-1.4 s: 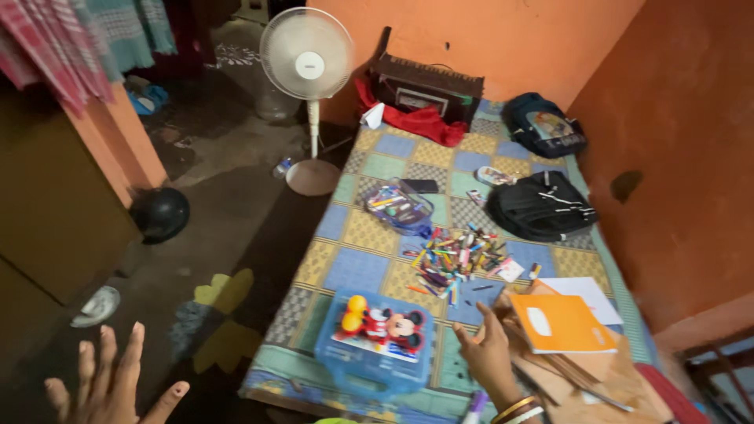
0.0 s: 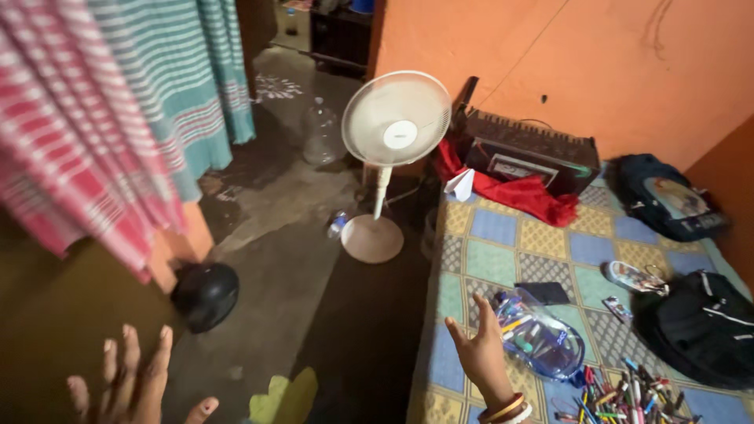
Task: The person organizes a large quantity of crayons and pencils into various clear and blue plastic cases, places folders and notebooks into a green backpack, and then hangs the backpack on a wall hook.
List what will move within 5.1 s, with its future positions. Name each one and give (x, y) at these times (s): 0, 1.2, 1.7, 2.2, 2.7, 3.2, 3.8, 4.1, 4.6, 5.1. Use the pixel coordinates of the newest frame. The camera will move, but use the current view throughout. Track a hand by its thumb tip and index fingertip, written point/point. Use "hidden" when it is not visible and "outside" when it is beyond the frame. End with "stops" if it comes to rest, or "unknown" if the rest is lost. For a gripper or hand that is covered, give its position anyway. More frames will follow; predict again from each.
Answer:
red cloth: (516, 194) (516, 194) (516, 194) (516, 194) (516, 194) (516, 194) (516, 194) (510, 201) (517, 193) (546, 144)
white paper airplane: (461, 185) (461, 185) (461, 185) (461, 185) (461, 185) (469, 184) (591, 142) (594, 126) stops
left hand: (213, 400)/(167, 339) (385, 163)/(387, 127) (459, 159)/(458, 130) (482, 177)/(482, 157) (470, 198)/(470, 190) (463, 203)/(455, 206) (527, 207)/(531, 212) (489, 207)/(490, 194) (504, 203)/(500, 204) (554, 179)/(567, 187)
right hand: (449, 320)/(477, 294) (506, 244)/(540, 243) (553, 206)/(583, 197) (578, 209)/(612, 201) (560, 198)/(592, 197) (565, 217)/(599, 218) (577, 237)/(613, 244) (578, 248)/(617, 258) (573, 253)/(611, 262) (562, 194)/(591, 185)

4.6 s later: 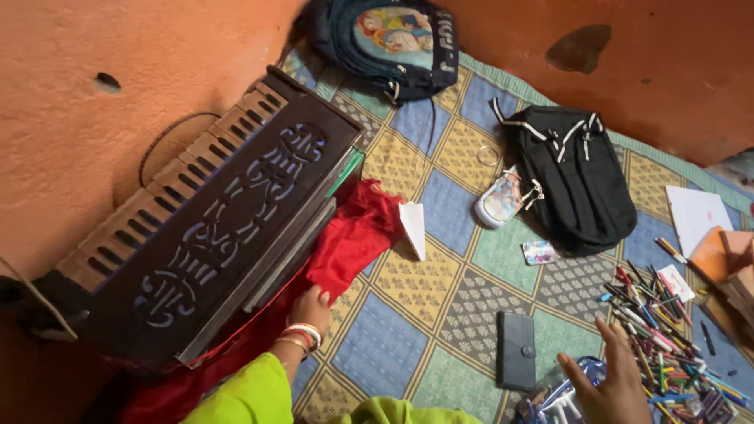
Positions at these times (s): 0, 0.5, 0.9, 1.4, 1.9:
red cloth: (324, 269) (365, 308) (391, 348) (382, 318) (306, 314)
left hand: (328, 292)/(323, 295) (461, 340)/(485, 323) (400, 300)/(419, 285) (272, 289)/(277, 285) (116, 285)/(123, 262)
right hand: (565, 359)/(603, 322) (506, 353)/(516, 293) (505, 322)/(517, 290) (607, 245)/(594, 229) (585, 179)/(581, 175)

